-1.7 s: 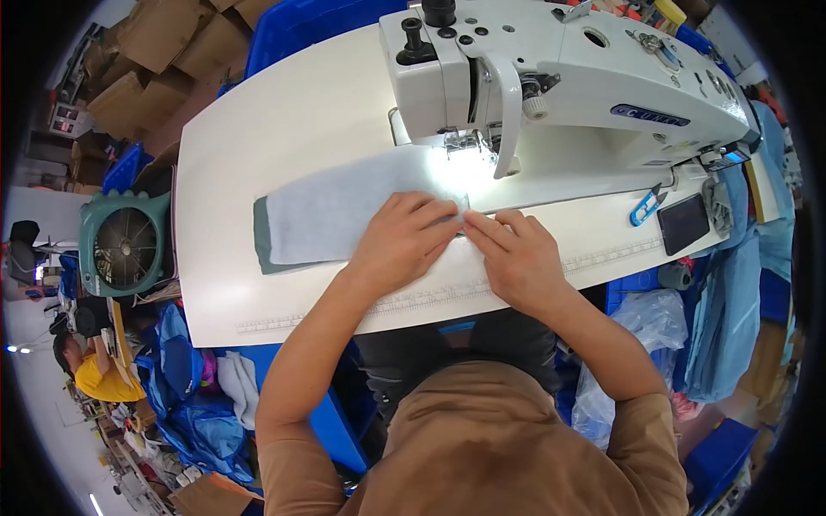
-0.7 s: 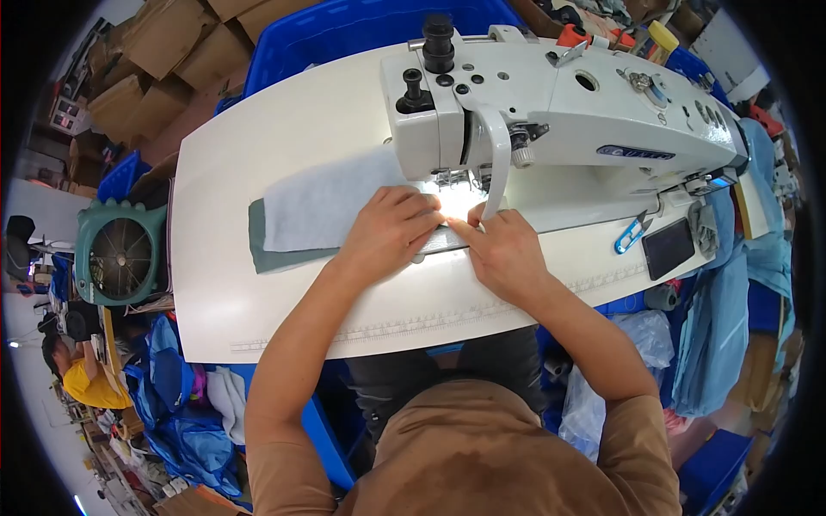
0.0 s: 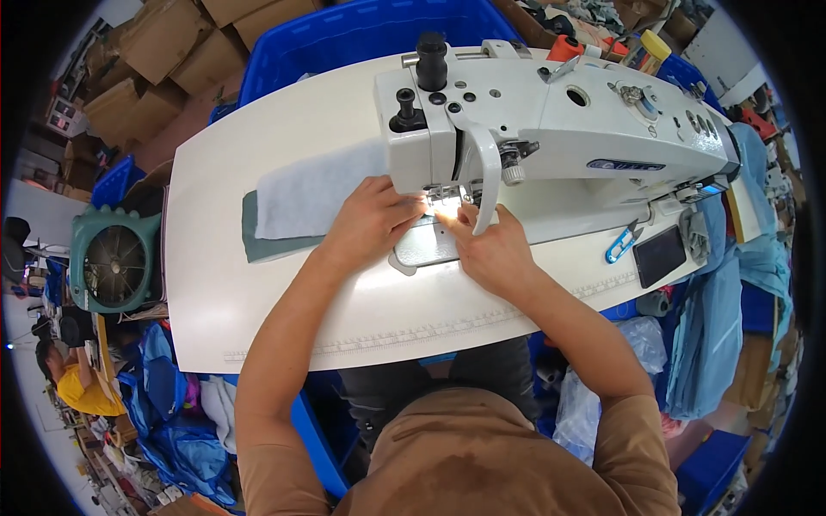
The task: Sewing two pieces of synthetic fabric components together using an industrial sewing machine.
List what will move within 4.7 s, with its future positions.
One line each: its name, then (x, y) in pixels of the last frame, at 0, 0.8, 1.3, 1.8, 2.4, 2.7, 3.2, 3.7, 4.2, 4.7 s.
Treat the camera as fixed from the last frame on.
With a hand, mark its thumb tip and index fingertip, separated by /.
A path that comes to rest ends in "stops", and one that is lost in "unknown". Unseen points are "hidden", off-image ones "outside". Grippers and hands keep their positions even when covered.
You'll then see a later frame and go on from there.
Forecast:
green fabric panel with white backing: (343, 196) (317, 195) (310, 192) (331, 187) (303, 250) (320, 304) (365, 313) (402, 274) (414, 270) (420, 275)
left hand: (413, 221)/(420, 212) (393, 206)/(391, 201) (338, 206)/(345, 166) (305, 168)/(286, 144) (276, 242)/(275, 231) (306, 291)/(299, 275) (307, 285)/(304, 276) (317, 242)/(312, 234) (396, 229)/(383, 231) (406, 244)/(400, 236)
right hand: (466, 240)/(453, 226) (661, 423)/(594, 496) (515, 448)/(468, 452) (480, 268)/(479, 265) (477, 271)/(478, 269) (355, 353)/(339, 293) (450, 332)/(470, 284) (586, 279)/(612, 245) (434, 281)/(428, 261) (425, 254)/(433, 235)

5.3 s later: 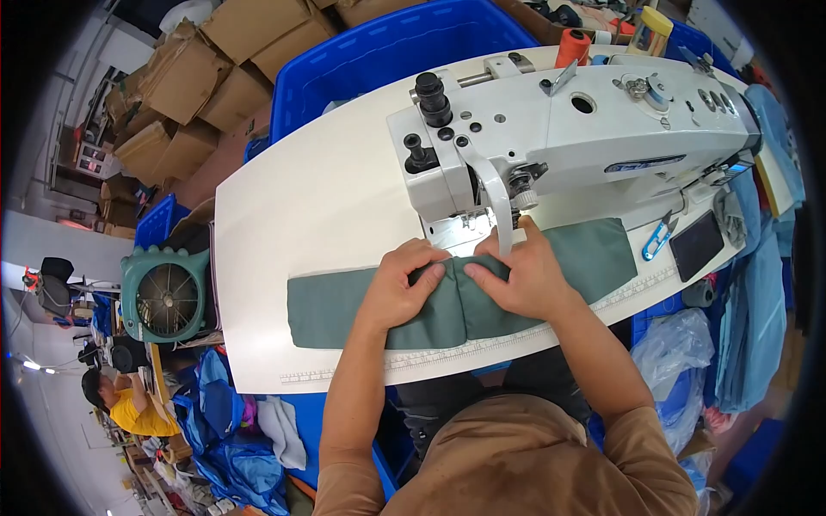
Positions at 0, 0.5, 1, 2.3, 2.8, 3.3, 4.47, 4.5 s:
green fabric panel with white backing: (460, 299) (458, 311) (463, 295) (456, 295) (462, 296) (466, 294) (466, 281) (466, 282)
left hand: (448, 272)/(445, 261) (451, 285)/(450, 273) (455, 267)/(450, 258) (438, 473)/(450, 469) (415, 259)/(422, 255) (462, 256)/(464, 250) (456, 242)/(443, 245) (457, 242)/(443, 244)
right hand: (472, 268)/(480, 246) (465, 291)/(475, 273) (498, 260)/(503, 244) (489, 291)/(489, 285) (482, 258)/(481, 237) (485, 252)/(481, 236) (485, 282)/(472, 263) (484, 283)/(470, 264)

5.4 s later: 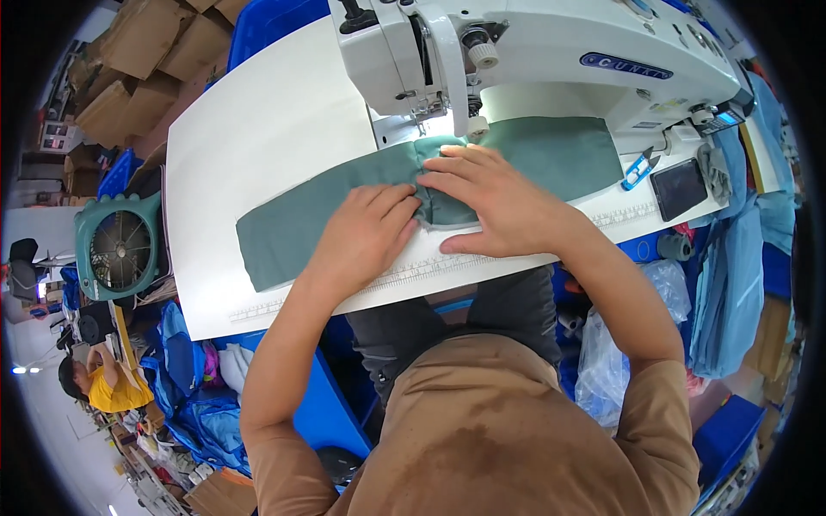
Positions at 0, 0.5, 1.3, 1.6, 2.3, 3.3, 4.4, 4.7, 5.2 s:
green fabric panel with white backing: (425, 187) (423, 170) (424, 193) (431, 188) (423, 189) (437, 186) (425, 184) stops
left hand: (407, 227)/(418, 198) (416, 207)/(412, 186) (410, 191)/(417, 155) (416, 200)/(421, 154) (295, 231)/(277, 193) (435, 205)/(425, 154) (417, 188)/(423, 157) (419, 187)/(423, 160) (425, 179)/(426, 160)
right hand: (446, 212)/(432, 185) (441, 190)/(448, 185) (445, 213)/(426, 174) (475, 272)/(447, 239) (425, 215)/(420, 163) (566, 167)/(568, 130) (454, 235)/(440, 211) (457, 238)/(444, 217) (457, 240)/(446, 221)

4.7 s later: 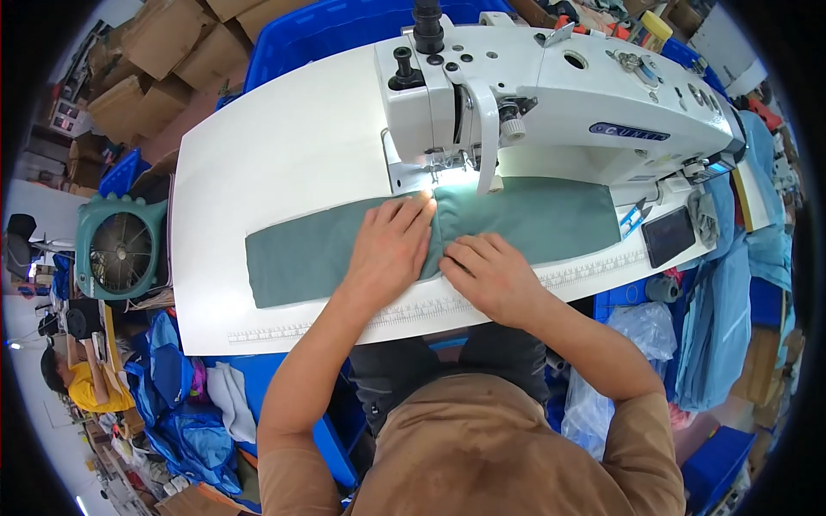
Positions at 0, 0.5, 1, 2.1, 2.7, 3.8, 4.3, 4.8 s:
green fabric panel with white backing: (435, 232) (437, 230) (436, 236) (442, 222) (441, 220) (435, 216) (442, 211) (441, 206)
left hand: (427, 232)/(433, 207) (432, 224)/(434, 206) (430, 227)/(433, 204) (430, 213)/(432, 193) (430, 214)/(436, 193) (423, 211)/(433, 191) (432, 253)/(438, 231) (432, 250)/(435, 227)
right hand: (459, 282)/(449, 262) (459, 284)/(450, 266) (442, 249)/(446, 216) (460, 228)/(456, 195) (465, 231)/(449, 204) (467, 232)/(447, 206) (484, 217)/(477, 192) (459, 242)/(454, 220)

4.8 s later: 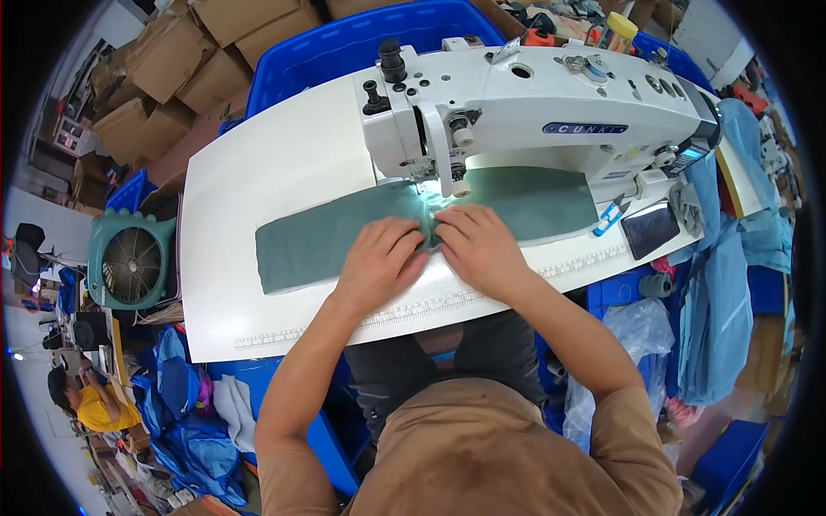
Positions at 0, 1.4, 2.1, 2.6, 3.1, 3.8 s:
green fabric panel with white backing: (426, 215) (429, 216) (427, 218) (426, 218) (426, 205) (412, 184)
left hand: (419, 256)/(421, 235) (423, 255)/(427, 247) (421, 270)/(429, 253) (420, 270)/(430, 250) (420, 248)/(428, 228) (411, 217)/(415, 206)
right hand: (444, 248)/(438, 228) (589, 209)/(569, 183) (463, 271)/(444, 248) (459, 268)/(442, 244) (459, 245)/(440, 224) (459, 220)/(438, 196)

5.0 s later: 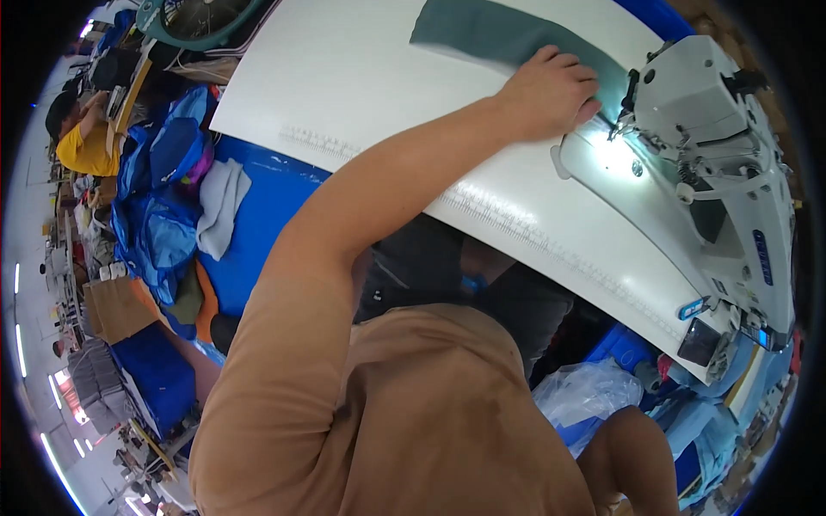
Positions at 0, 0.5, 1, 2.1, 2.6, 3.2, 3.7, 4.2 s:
green fabric panel with white backing: (587, 80) (590, 73) (577, 46) (431, 69) (384, 72) (382, 84) (370, 86) (375, 79)
left hand: (594, 110)/(595, 95) (606, 121)/(603, 104) (556, 64)/(550, 35) (410, 30)/(406, 11) (316, 66)/(319, 48) (283, 122)/(282, 92) (191, 271)/(185, 268) (220, 219)/(207, 206)

